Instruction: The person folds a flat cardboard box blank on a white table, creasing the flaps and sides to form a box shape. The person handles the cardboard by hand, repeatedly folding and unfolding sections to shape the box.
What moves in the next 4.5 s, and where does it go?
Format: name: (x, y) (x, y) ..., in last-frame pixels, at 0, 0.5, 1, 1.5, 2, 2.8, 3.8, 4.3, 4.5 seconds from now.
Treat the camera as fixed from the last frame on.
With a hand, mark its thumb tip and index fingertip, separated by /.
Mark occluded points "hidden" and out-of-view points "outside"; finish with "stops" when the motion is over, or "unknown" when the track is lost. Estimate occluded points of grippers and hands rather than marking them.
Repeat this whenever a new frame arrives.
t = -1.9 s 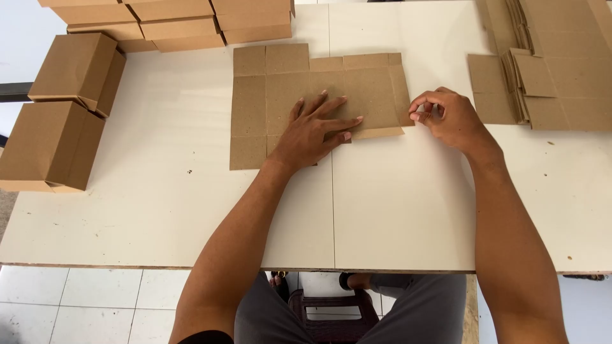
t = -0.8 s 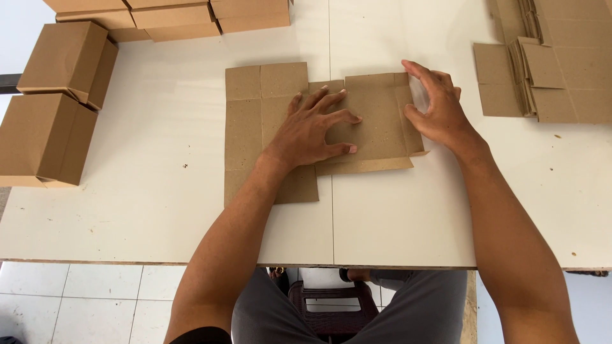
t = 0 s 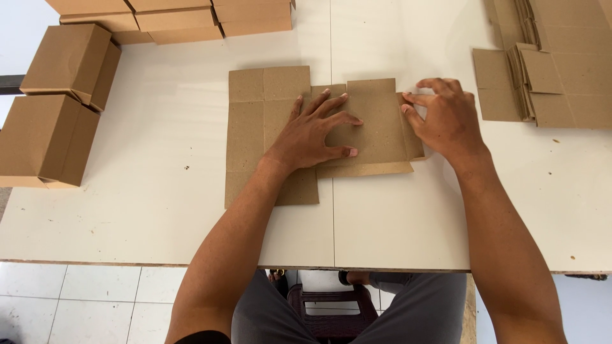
left hand: (353, 154)/(358, 124) (356, 153)/(359, 122) (358, 168)/(362, 132) (356, 166)/(355, 105) (342, 121)/(342, 83) (343, 123)/(347, 100) (346, 127)/(343, 110) (314, 111)/(337, 104) (316, 109)/(343, 101)
right hand: (404, 106)/(407, 101) (389, 109)/(390, 109) (384, 112)/(384, 89) (374, 115)/(372, 108) (388, 113)/(393, 115) (365, 128)/(367, 100) (340, 166)/(348, 149) (342, 157)/(351, 145) (382, 146)/(367, 137)

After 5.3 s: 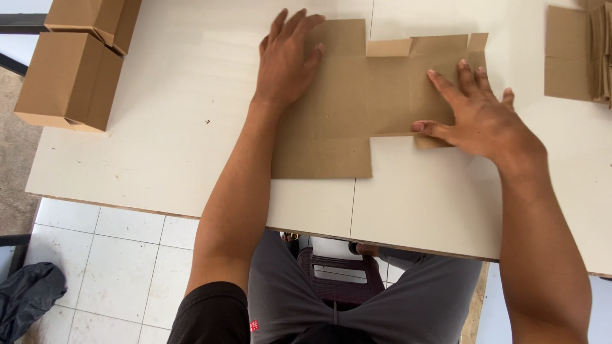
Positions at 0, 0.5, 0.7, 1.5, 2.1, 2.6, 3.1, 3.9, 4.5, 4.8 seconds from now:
flat brown cardboard box blank: (379, 96) (390, 95) (390, 93) (388, 92) (390, 91) (392, 87) (385, 90) (387, 89) stops
left hand: (316, 50)/(319, 19) (345, 36)/(350, 32) (364, 70)/(368, 65) (330, 66)/(316, 45) (341, 61)/(349, 52) (336, 64)/(345, 54) (324, 62)/(342, 49) (322, 61)/(342, 45) (335, 63)/(345, 51) (333, 62)/(346, 51)
right hand: (415, 128)/(435, 72) (404, 107)/(388, 96) (404, 112)/(389, 89) (400, 117)/(392, 82) (403, 118)/(395, 84) (365, 171)/(348, 134) (359, 106)/(356, 70) (394, 119)/(398, 72) (399, 129)/(394, 98) (392, 123)/(393, 91)

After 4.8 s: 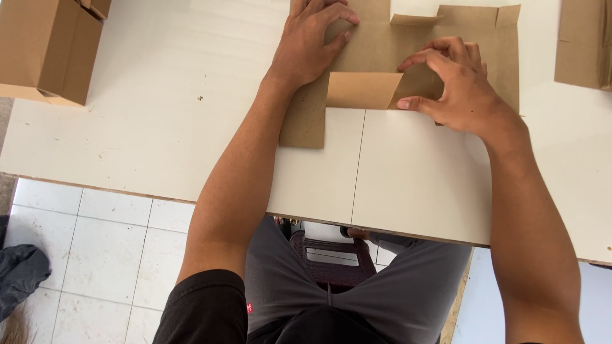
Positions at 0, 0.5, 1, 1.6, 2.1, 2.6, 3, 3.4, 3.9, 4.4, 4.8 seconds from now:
left hand: (339, 36)/(355, 23) (343, 36)/(354, 25) (342, 35)/(354, 24) (342, 35)/(354, 22) (293, 20)/outside (307, 28)/outside (380, 41)/(389, 35) (319, 7)/outside (290, 30)/outside (280, 28)/outside (294, 22)/outside
right hand: (400, 105)/(402, 71) (445, 136)/(434, 94) (451, 110)/(474, 88) (546, 95)/(523, 86) (468, 93)/(475, 61) (478, 110)/(466, 63) (476, 109)/(467, 62) (481, 109)/(471, 58) (478, 108)/(468, 60) (478, 110)/(471, 57) (482, 109)/(473, 57)

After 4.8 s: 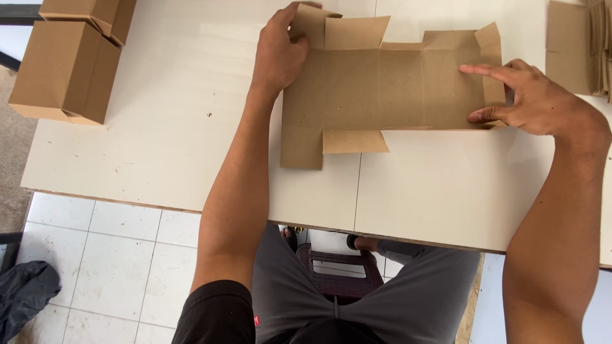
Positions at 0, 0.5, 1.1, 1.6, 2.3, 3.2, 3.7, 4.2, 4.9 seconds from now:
flat brown cardboard box blank: (392, 89) (398, 79) (399, 79) (403, 83) (433, 50) (421, 50) (419, 49) (420, 53) (419, 56)
left hand: (293, 45)/(319, 8) (279, 51)/(319, 41) (291, 49)/(304, 34) (295, 23)/(295, 28) (296, 72)/(342, 64) (341, 58)/(325, 28) (312, 49)/(320, 22) (316, 12)/(335, 65) (312, 73)/(349, 68)
right hand: (472, 117)/(461, 70) (473, 95)/(486, 57) (474, 93)/(488, 58) (478, 92)/(492, 54) (502, 75)/(528, 52) (495, 77)/(514, 48) (497, 79)/(509, 49) (501, 78)/(509, 48) (489, 68)/(495, 37)

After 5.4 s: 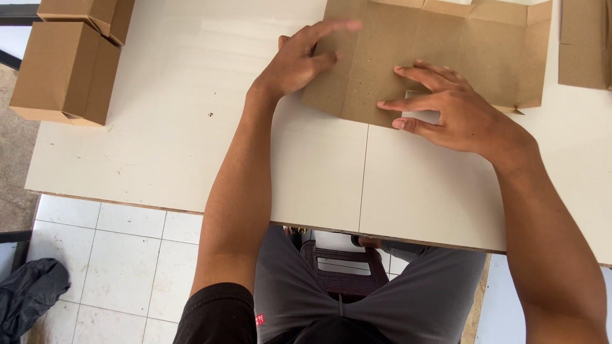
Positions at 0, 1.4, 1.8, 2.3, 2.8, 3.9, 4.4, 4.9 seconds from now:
flat brown cardboard box blank: (427, 54) (445, 92) (442, 80) (452, 78) (448, 77) (457, 42) (424, 22) (407, 33)
left hand: (332, 56)/(359, 30) (383, 67)/(388, 34) (376, 71)/(378, 34) (382, 101)/(351, 123) (415, 118)/(368, 139) (390, 112)/(395, 93) (427, 114)/(408, 114) (388, 52)/(382, 61)
right hand: (401, 126)/(382, 110) (437, 88)/(430, 63) (419, 103)/(413, 66) (420, 101)/(416, 59) (421, 102)/(416, 60) (468, 62)/(486, 45) (502, 44)/(516, 41) (480, 62)/(502, 22)

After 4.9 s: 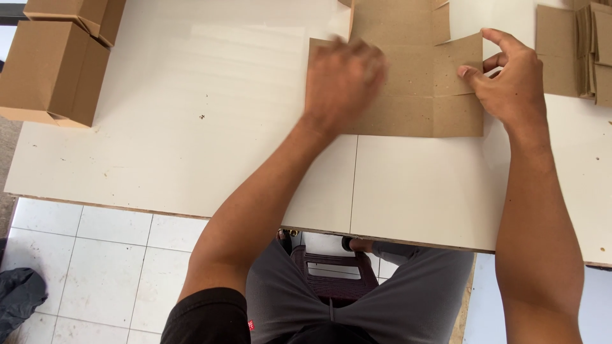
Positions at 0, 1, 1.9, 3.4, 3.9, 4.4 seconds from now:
flat brown cardboard box blank: (394, 40) (396, 34) (396, 37) (378, 76) (381, 79) (374, 79)
left hand: (377, 58)/(371, 66) (353, 65)/(366, 64) (349, 71)/(360, 43) (357, 26)/(331, 78) (355, 52)/(331, 99) (321, 50)/(331, 60)
right hand: (462, 69)/(482, 32) (437, 76)/(418, 64) (426, 77)/(420, 56) (426, 74)/(421, 45) (426, 77)/(445, 106) (433, 74)/(422, 64)

